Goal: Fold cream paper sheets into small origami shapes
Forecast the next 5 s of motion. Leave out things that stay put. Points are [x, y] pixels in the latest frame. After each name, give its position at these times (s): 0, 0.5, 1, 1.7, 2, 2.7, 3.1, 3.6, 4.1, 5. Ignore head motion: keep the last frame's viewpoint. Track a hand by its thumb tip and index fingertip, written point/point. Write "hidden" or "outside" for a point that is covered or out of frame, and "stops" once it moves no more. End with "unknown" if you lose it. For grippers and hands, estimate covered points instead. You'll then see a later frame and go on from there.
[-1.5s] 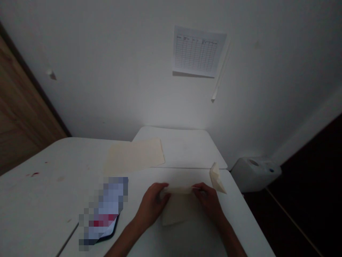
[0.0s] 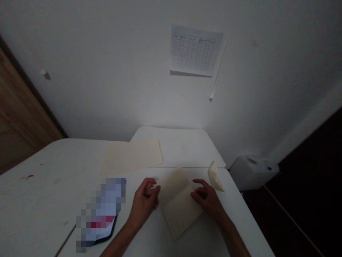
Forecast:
creased cream paper sheet: [180, 202] [183, 189] [175, 186] [178, 191] [178, 191] stops
left hand: [161, 186]/[157, 186] [161, 198]/[169, 188] [166, 203]/[171, 201] [164, 216]/[174, 215] [164, 217]/[175, 215] [163, 217]/[174, 214] [163, 216]/[174, 214] [164, 214]/[174, 210] stops
right hand: [192, 194]/[193, 182] [199, 184]/[208, 173] [188, 199]/[181, 194] [188, 205]/[183, 206] [189, 205]/[185, 201] [191, 208]/[186, 201] [190, 207]/[186, 201] [191, 208]/[185, 199] [191, 210]/[182, 195] [190, 213]/[184, 198]

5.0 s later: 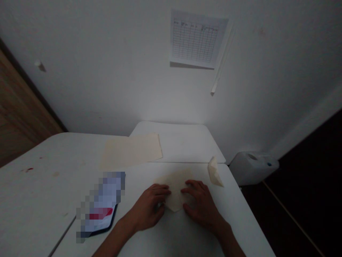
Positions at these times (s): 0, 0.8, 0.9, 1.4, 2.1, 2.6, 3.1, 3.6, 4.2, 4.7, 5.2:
left hand: [161, 208]/[171, 204] [160, 206]/[170, 202] [160, 205]/[170, 200] [168, 191]/[170, 189] [170, 186]/[171, 188] [170, 186]/[170, 189] [170, 187]/[175, 186] [173, 189]/[177, 186] [176, 197]/[177, 185] stops

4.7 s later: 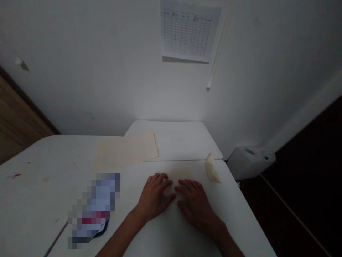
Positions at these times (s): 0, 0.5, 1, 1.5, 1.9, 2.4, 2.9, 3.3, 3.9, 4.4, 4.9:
right hand: [181, 203]/[175, 190] [181, 202]/[175, 190] [180, 202]/[175, 189] [180, 202]/[175, 191] [183, 205]/[175, 190] [181, 197]/[178, 196] [180, 201]/[175, 196] [179, 206]/[174, 194] [179, 205]/[173, 191] [176, 207]/[172, 183] [177, 208]/[171, 182]

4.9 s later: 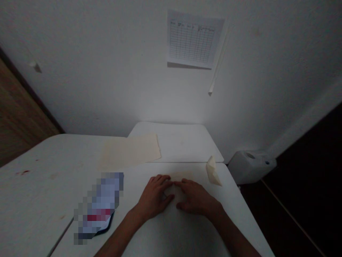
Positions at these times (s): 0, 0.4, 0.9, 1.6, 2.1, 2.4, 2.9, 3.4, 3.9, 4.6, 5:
left hand: [172, 196]/[175, 184] [170, 194]/[175, 183] [169, 212]/[176, 213] [164, 205]/[172, 201] [160, 197]/[166, 194] [155, 191]/[159, 188] [151, 189]/[154, 185] [166, 213]/[177, 207] [154, 193]/[158, 189] stops
right hand: [179, 209]/[173, 184] [179, 208]/[174, 183] [178, 208]/[175, 182] [180, 210]/[175, 182] [180, 210]/[175, 183] [180, 209]/[175, 182] [179, 209]/[175, 182] [177, 208]/[175, 182] [180, 209]/[175, 182] [177, 214]/[163, 196] [184, 221]/[171, 206]

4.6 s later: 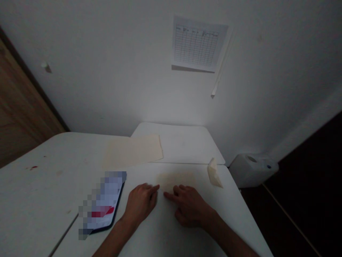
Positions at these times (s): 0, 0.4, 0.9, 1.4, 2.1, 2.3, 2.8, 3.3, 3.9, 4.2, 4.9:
left hand: [155, 192]/[160, 187] [155, 191]/[159, 188] [154, 190]/[158, 186] [154, 190]/[157, 185] [160, 194]/[165, 189] [168, 200]/[174, 195] [172, 205]/[172, 200] [169, 203]/[176, 206] [177, 209]/[178, 205] [178, 211]/[178, 203] [167, 204]/[178, 200]
right hand: [178, 214]/[165, 196] [185, 222]/[172, 205] [189, 226]/[176, 211] [188, 229]/[177, 213] [189, 227]/[177, 213] [187, 227]/[176, 214] [201, 204]/[194, 191] [196, 214]/[190, 193] [196, 217]/[187, 198] [196, 217]/[187, 197] [194, 210]/[186, 212]

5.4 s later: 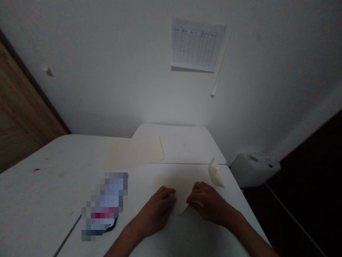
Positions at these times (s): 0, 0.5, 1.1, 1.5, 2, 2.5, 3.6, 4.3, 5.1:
left hand: [171, 206]/[178, 207] [172, 209]/[176, 208] [170, 208]/[174, 213] [170, 212]/[172, 219] [172, 212]/[175, 217] [174, 209]/[172, 216] [171, 211]/[175, 216] [172, 211]/[175, 213] [171, 212]/[175, 210]
right hand: [192, 203]/[186, 207] [186, 194]/[183, 187] [182, 189]/[179, 181] [180, 190]/[177, 181] [178, 190]/[175, 182] [180, 189]/[178, 180] [182, 189]/[179, 180] [181, 186]/[178, 178] [181, 186]/[178, 179]

